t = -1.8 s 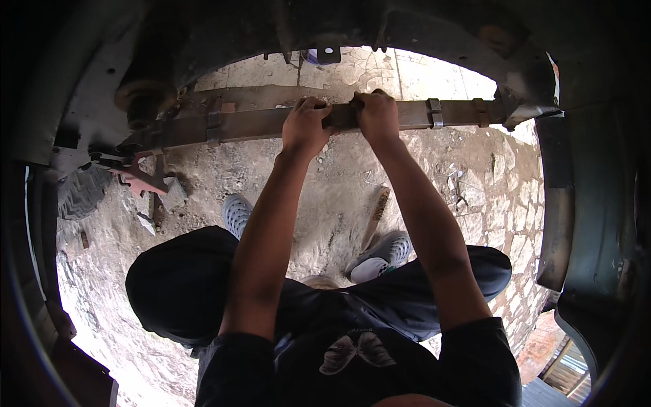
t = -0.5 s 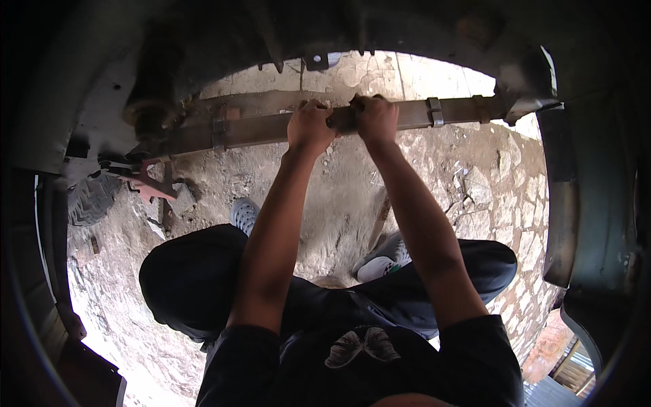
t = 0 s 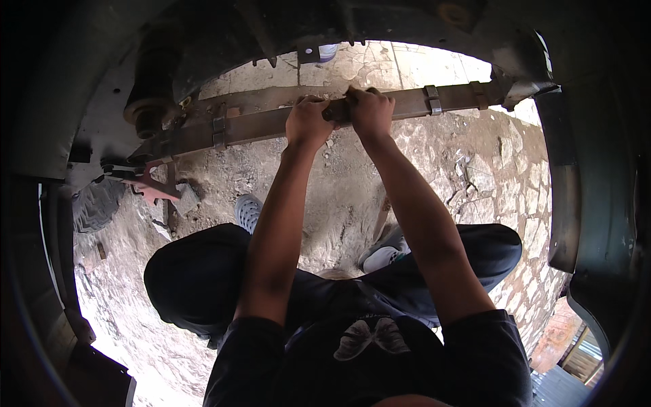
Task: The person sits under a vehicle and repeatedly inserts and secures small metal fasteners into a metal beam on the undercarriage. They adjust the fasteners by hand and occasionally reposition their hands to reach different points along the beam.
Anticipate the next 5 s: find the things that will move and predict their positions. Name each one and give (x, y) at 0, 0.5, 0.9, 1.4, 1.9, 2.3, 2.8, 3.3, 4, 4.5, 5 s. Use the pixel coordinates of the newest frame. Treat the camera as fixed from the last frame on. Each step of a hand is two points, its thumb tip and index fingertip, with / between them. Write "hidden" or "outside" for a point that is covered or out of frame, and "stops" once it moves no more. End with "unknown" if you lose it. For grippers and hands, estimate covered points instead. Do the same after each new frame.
small reddish-brown piece of sandpaper: (350, 98) (356, 110) (353, 94) (351, 95) (359, 114) (368, 171) (374, 159) (346, 189) (356, 177) (352, 188) (339, 171)
right hand: (353, 94)/(351, 96) (354, 105)/(353, 104) (355, 95)/(355, 93) (354, 95)/(350, 96) (361, 108)/(357, 110) (365, 175)/(369, 166) (370, 160)/(381, 143) (357, 176)/(351, 171) (364, 170)/(364, 153) (357, 182)/(353, 173) (343, 170)/(347, 169)

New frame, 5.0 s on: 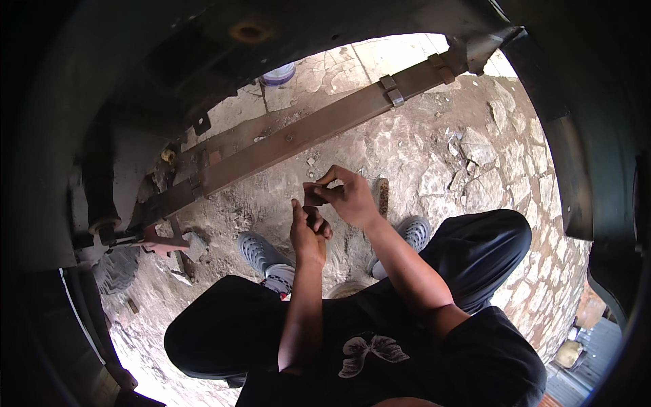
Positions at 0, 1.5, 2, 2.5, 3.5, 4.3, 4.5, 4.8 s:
small reddish-brown piece of sandpaper: (314, 193) (439, 95) (440, 86) (438, 70) (431, 67) (384, 174) (390, 174) (392, 175)
left hand: (292, 200)/(314, 213) (366, 163)/(375, 173) (375, 174)/(386, 176) (372, 174)/(384, 175) (372, 176)/(382, 177) (384, 177)/(383, 165) stops
right hand: (317, 191)/(321, 189) (435, 94)/(436, 84) (436, 85)/(434, 77) (435, 77)/(431, 71) (438, 74)/(436, 75) (390, 183)/(390, 175) (398, 183)/(396, 173) (397, 185)/(399, 169)

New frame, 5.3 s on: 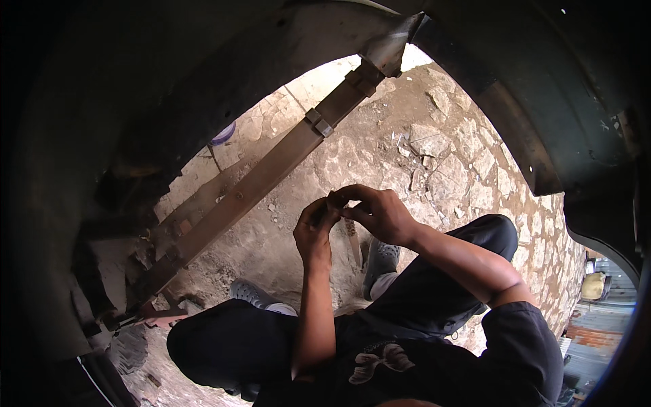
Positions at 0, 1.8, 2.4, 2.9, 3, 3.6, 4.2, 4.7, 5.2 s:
small reddish-brown piece of sandpaper: (336, 200) (275, 142) (275, 150) (264, 157) (266, 156) (262, 165) (266, 165) (259, 174) (265, 172)
left hand: (333, 209)/(325, 198) (291, 142)/(280, 143) (289, 154)/(277, 146) (274, 161)/(260, 133) (276, 160)/(261, 128) (273, 167)/(255, 139) (277, 172)/(251, 138) (271, 181)/(244, 141) (278, 179)/(246, 143)
right hand: (344, 214)/(339, 195) (352, 219)/(338, 185) (347, 245)/(335, 214) (330, 234)/(313, 210) (334, 241)/(316, 217) (346, 231)/(328, 206) (353, 231)/(333, 205) (359, 216)/(341, 192) (348, 216)/(327, 189)

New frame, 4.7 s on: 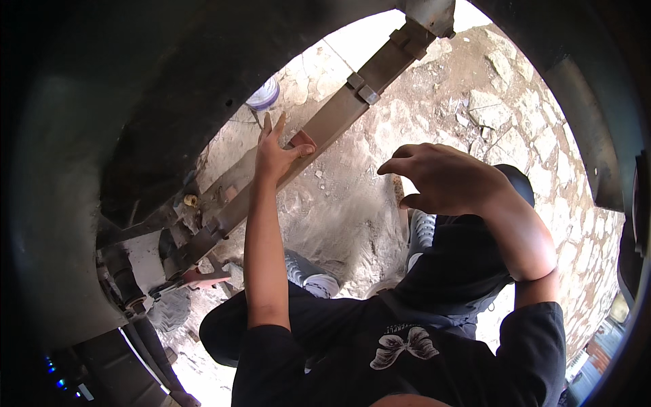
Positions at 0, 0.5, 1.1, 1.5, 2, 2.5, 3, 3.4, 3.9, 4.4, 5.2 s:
small reddish-brown piece of sandpaper: (302, 142) (308, 140) (327, 116) (316, 130) (314, 129) (334, 114) (318, 192) (327, 222) (310, 234) (320, 233) (339, 226)
left hand: (315, 150)/(285, 109) (322, 148)/(287, 110) (341, 123)/(302, 85) (333, 135)/(301, 97) (328, 136)/(294, 102) (346, 119)/(325, 109) (319, 188)/(314, 183) (319, 222)/(321, 214) (304, 250)/(303, 240) (316, 244)/(301, 224) (340, 237)/(326, 218)
right hand: (404, 199)/(386, 170) (391, 199)/(370, 167) (381, 212)/(358, 179) (403, 209)/(378, 180) (410, 198)/(391, 165) (383, 195)/(366, 161) (382, 197)/(365, 159) (343, 230)/(310, 188) (322, 239)/(318, 227) (328, 239)/(322, 231) (348, 221)/(339, 214)

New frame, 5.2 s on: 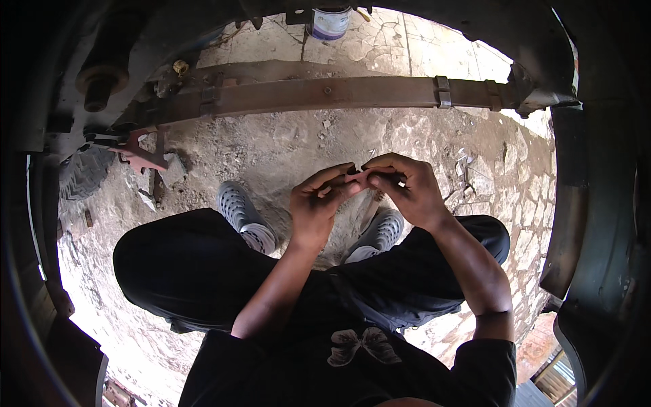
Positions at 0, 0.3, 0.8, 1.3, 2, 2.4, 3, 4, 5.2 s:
small reddish-brown piece of sandpaper: (359, 178) (360, 173) (355, 170) (352, 172) (368, 186) (364, 190) (335, 175) (333, 219) (306, 91)
left hand: (356, 188)/(349, 163) (355, 182)/(349, 165) (350, 182)/(341, 157) (350, 180)/(339, 157) (353, 191)/(366, 176) (354, 197)/(361, 182) (328, 185)/(330, 156) (326, 237)/(329, 212) (288, 163)/(286, 152)
right hand: (373, 179)/(368, 168) (375, 173)/(369, 160) (367, 168)/(369, 144) (359, 185)/(357, 160) (377, 190)/(371, 174) (374, 190)/(370, 172) (340, 195)/(334, 174) (344, 218)/(324, 212) (298, 96)/(300, 86)

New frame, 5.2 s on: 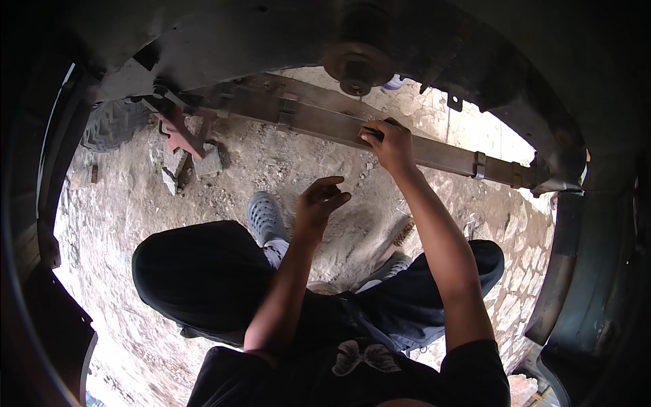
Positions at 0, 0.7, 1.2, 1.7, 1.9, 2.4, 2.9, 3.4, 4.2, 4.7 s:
small reddish-brown piece of sandpaper: (370, 132) (375, 131) (366, 132) (363, 119) (369, 135) (367, 134) (368, 132) (358, 131) (339, 110) (328, 105)
left hand: (345, 193)/(343, 182) (359, 188)/(358, 171) (335, 178)/(330, 171) (319, 121)/(317, 130) (302, 116)/(305, 126) (314, 123)/(312, 126) (303, 130)/(309, 154) (274, 116)/(279, 141) (278, 118)/(280, 135) (280, 115)/(282, 132)
right hand: (362, 135)/(367, 126) (364, 136)/(366, 124) (352, 140)/(357, 130) (351, 120)/(360, 115) (354, 135)/(365, 131) (354, 134)/(364, 132) (355, 131)/(364, 127) (347, 127)/(356, 123) (326, 109)/(336, 107) (317, 106)/(326, 102)

